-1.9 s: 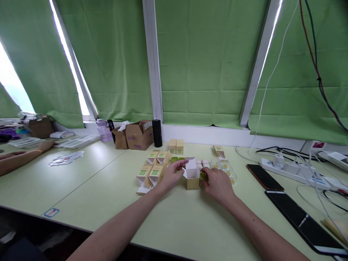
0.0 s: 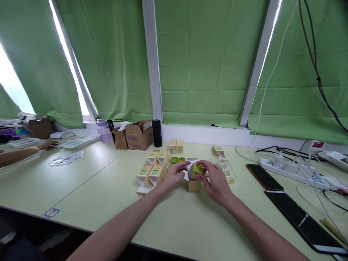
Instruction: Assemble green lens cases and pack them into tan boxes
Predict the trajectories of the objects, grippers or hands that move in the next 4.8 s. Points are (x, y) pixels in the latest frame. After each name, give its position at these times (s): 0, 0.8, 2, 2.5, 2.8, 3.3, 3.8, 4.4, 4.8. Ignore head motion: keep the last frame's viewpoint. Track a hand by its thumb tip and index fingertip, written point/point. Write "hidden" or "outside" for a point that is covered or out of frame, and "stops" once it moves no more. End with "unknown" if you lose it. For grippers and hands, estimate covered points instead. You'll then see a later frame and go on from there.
assembled green and clear lens case: (196, 170) (195, 175) (195, 179) stops
left hand: (184, 176)/(191, 164) (185, 177)/(192, 164) (185, 177)/(192, 164) (185, 176)/(192, 165) (184, 174)/(192, 165) (188, 174)/(191, 165) (192, 174)/(190, 166) stops
right hand: (200, 174)/(198, 165) (199, 176)/(197, 175) (199, 176)/(195, 179) (204, 170)/(201, 173) (206, 170)/(203, 168) (205, 170)/(203, 168) (204, 171)/(202, 168) (201, 173)/(201, 169) (198, 173)/(199, 170)

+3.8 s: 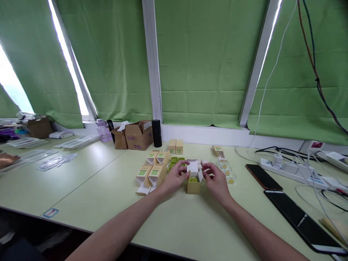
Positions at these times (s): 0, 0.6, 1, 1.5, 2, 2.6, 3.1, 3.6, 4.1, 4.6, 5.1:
left hand: (192, 174)/(189, 166) (193, 176)/(189, 166) (192, 176)/(188, 166) (193, 176)/(187, 165) (192, 176)/(187, 167) (192, 175)/(190, 174) stops
right hand: (203, 171)/(202, 169) (201, 173)/(201, 169) (198, 173)/(199, 170) (197, 175)/(199, 169) (197, 175)/(198, 169) (198, 176)/(198, 170) (199, 176)/(197, 174) (199, 180)/(196, 179) (200, 181)/(197, 182) (200, 183)/(197, 185) (200, 184)/(197, 186)

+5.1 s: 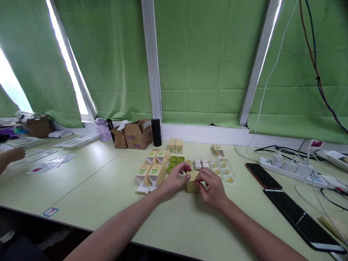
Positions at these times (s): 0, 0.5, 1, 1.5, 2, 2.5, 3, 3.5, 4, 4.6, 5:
small tan box: (192, 183) (193, 182) (193, 180) (194, 180) (195, 179) (195, 179) (194, 174) (190, 147) (189, 146) (187, 145) (186, 144)
left hand: (192, 177)/(191, 172) (192, 177)/(191, 171) (188, 172)/(188, 166) (187, 171)/(188, 167) (185, 169)/(186, 167) (195, 182)/(197, 167) (192, 174)/(198, 165) (188, 149)/(193, 141) (188, 154)/(193, 146) (193, 161)/(194, 152) (197, 153)/(194, 149)
right hand: (199, 183)/(197, 185) (200, 183)/(197, 184) (205, 175)/(201, 168) (204, 178)/(198, 169) (207, 177)/(201, 171) (205, 183)/(199, 175) (205, 184)/(199, 174) (206, 185)/(198, 173) stops

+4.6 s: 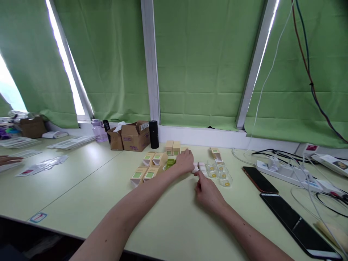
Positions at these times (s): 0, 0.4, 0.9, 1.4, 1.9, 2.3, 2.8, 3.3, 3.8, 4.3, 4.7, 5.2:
green lens case lid: (169, 174) (169, 174) (169, 174) (169, 174) (169, 174) (168, 175) (176, 172) (190, 172) (190, 172) (190, 174) (191, 173) (188, 175)
left hand: (190, 165)/(191, 155) (194, 157)/(192, 152) (193, 153)/(190, 150) unknown
right hand: (200, 190)/(194, 177) (200, 191)/(194, 177) (199, 191)/(193, 177) (198, 191)/(193, 177) (196, 190)/(192, 179) (196, 190)/(192, 181) (193, 186)/(191, 175) (194, 177)/(199, 163) (195, 176)/(198, 165) (193, 181)/(192, 168) (192, 180)/(193, 169) (192, 179)/(192, 171)

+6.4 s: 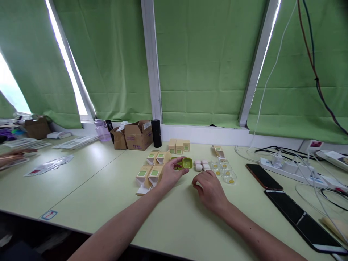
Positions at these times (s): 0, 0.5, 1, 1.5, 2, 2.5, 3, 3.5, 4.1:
green lens case lid: (187, 163) (191, 168) (193, 170) (194, 171) (195, 173) (195, 174) (195, 175) (194, 175) (193, 171)
small yellow lens tool: (194, 185) (199, 171) (200, 170) (199, 171) (197, 174) hidden hidden hidden (194, 171)
left hand: (188, 170)/(186, 158) (192, 175)/(191, 163) (193, 178)/(193, 165) (195, 179)/(194, 165) (197, 182)/(196, 167) (199, 184)/(197, 168) (200, 184)/(198, 169) (199, 185)/(197, 169) (196, 179)/(194, 165)
right hand: (198, 183)/(193, 186) (200, 169)/(198, 169) (204, 167)/(202, 171) (199, 173)/(201, 171) (202, 175)/(197, 173) (202, 174)/(198, 175) (201, 174)/(198, 176) (200, 175)/(197, 177) (202, 177)/(197, 169)

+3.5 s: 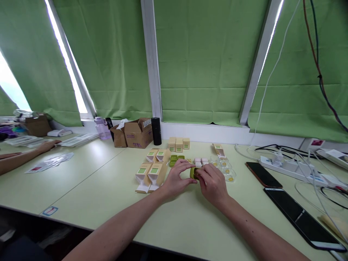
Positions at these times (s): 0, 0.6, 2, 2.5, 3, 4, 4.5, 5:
left hand: (199, 183)/(197, 167) (196, 176)/(194, 163) (190, 170)/(189, 175) (190, 170)/(189, 175) (190, 170)/(189, 175) (189, 169)/(188, 175) (188, 169)/(188, 174) (187, 169)/(189, 164)
right hand: (199, 172)/(196, 175) (202, 175)/(196, 167) (199, 175)/(197, 163) (199, 175)/(196, 166) (199, 175)/(196, 165) (199, 175)/(197, 165) (199, 175)/(197, 164) (202, 174)/(197, 162)

